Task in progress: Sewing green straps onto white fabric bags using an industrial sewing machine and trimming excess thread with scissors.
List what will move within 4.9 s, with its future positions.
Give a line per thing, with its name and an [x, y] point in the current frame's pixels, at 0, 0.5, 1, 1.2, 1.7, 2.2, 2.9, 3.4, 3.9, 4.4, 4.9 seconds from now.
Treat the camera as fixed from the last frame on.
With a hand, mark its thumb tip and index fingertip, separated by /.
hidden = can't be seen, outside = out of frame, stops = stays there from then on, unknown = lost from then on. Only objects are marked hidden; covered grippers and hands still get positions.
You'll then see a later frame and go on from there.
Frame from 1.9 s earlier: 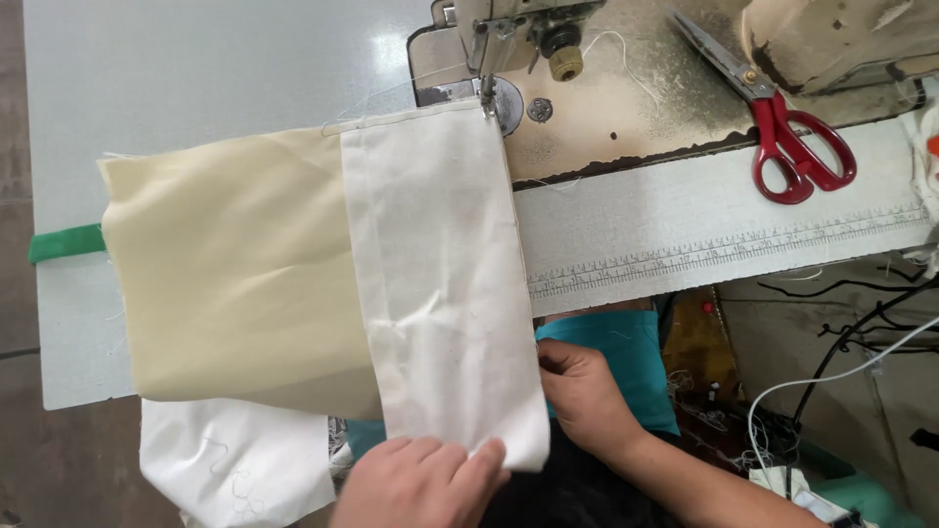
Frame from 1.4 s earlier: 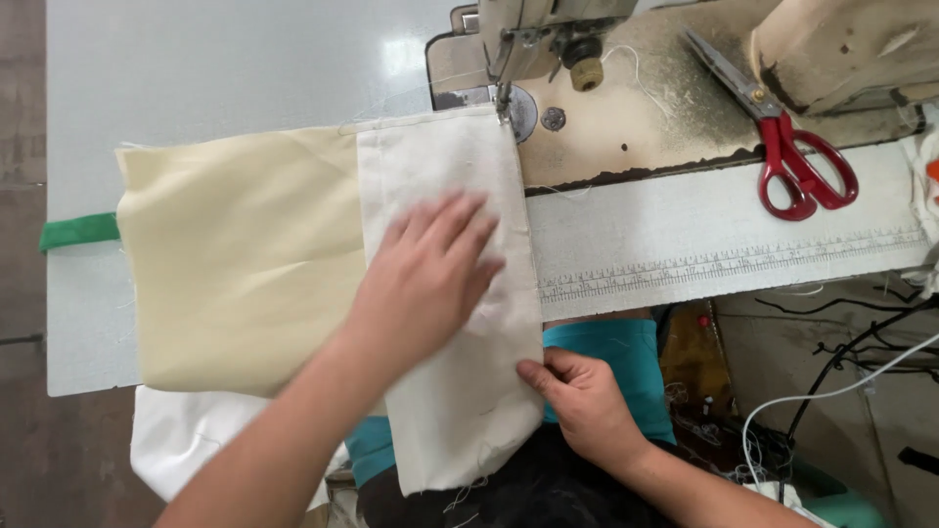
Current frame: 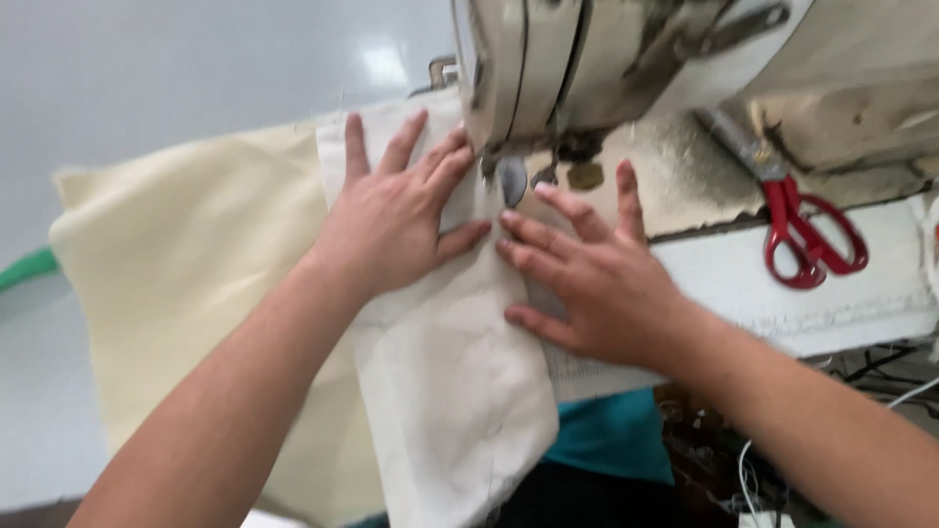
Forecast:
cream and white fabric bag with green strap: [301, 301] [317, 321] [322, 342] [323, 323] [357, 299] [336, 330] [322, 341] [318, 347] [316, 335] [305, 342] [303, 314]
left hand: [494, 222]/[474, 142] [464, 498]/[464, 489] [393, 523]/[412, 466] [162, 416]/[66, 410] outside outside/[195, 485] outside outside [508, 417]/[518, 378] [511, 362]/[487, 279] [276, 311]/[227, 242]
right hand: [504, 315]/[494, 243] [580, 460]/[548, 406] [540, 428]/[531, 430] [540, 433]/[531, 417] [558, 423]/[542, 397] [556, 425]/[542, 403] [535, 441]/[523, 422] [543, 433]/[520, 418] [538, 423]/[520, 424] [545, 430]/[550, 387] [513, 393]/[505, 327]

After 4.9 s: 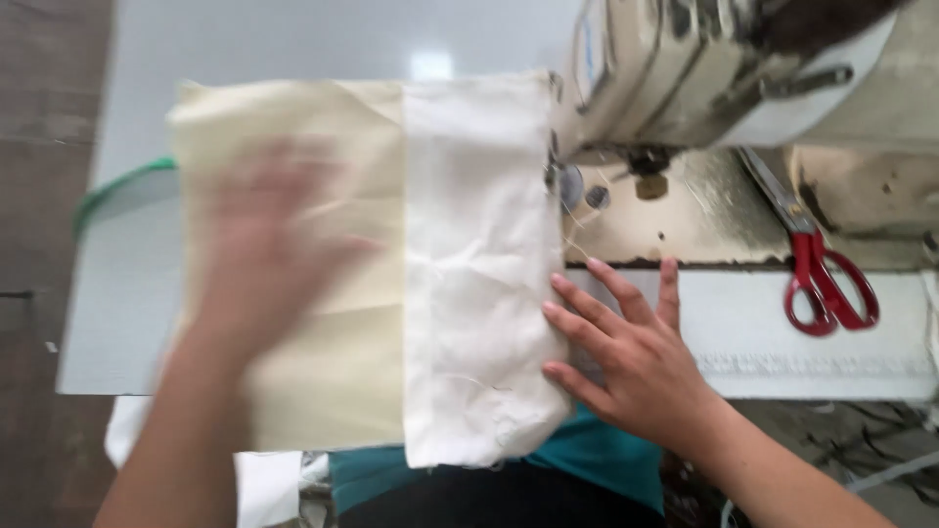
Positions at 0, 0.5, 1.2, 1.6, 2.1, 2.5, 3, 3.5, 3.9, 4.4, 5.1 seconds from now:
cream and white fabric bag with green strap: [374, 268] [373, 274] [373, 268] [377, 263] [377, 210] [373, 170] [386, 207] [384, 196] [385, 202] [383, 201] [381, 170]
left hand: [349, 262]/[325, 193] [45, 372]/[103, 326] unknown
right hand: [543, 373]/[546, 315] [549, 375]/[545, 314] [544, 374]/[544, 314] [548, 384]/[550, 311] [536, 348]/[547, 270] [581, 242]/[625, 224] [641, 349]/[645, 311] [598, 364]/[586, 351] [559, 365]/[564, 350] [555, 379]/[560, 369] [572, 362]/[569, 345]

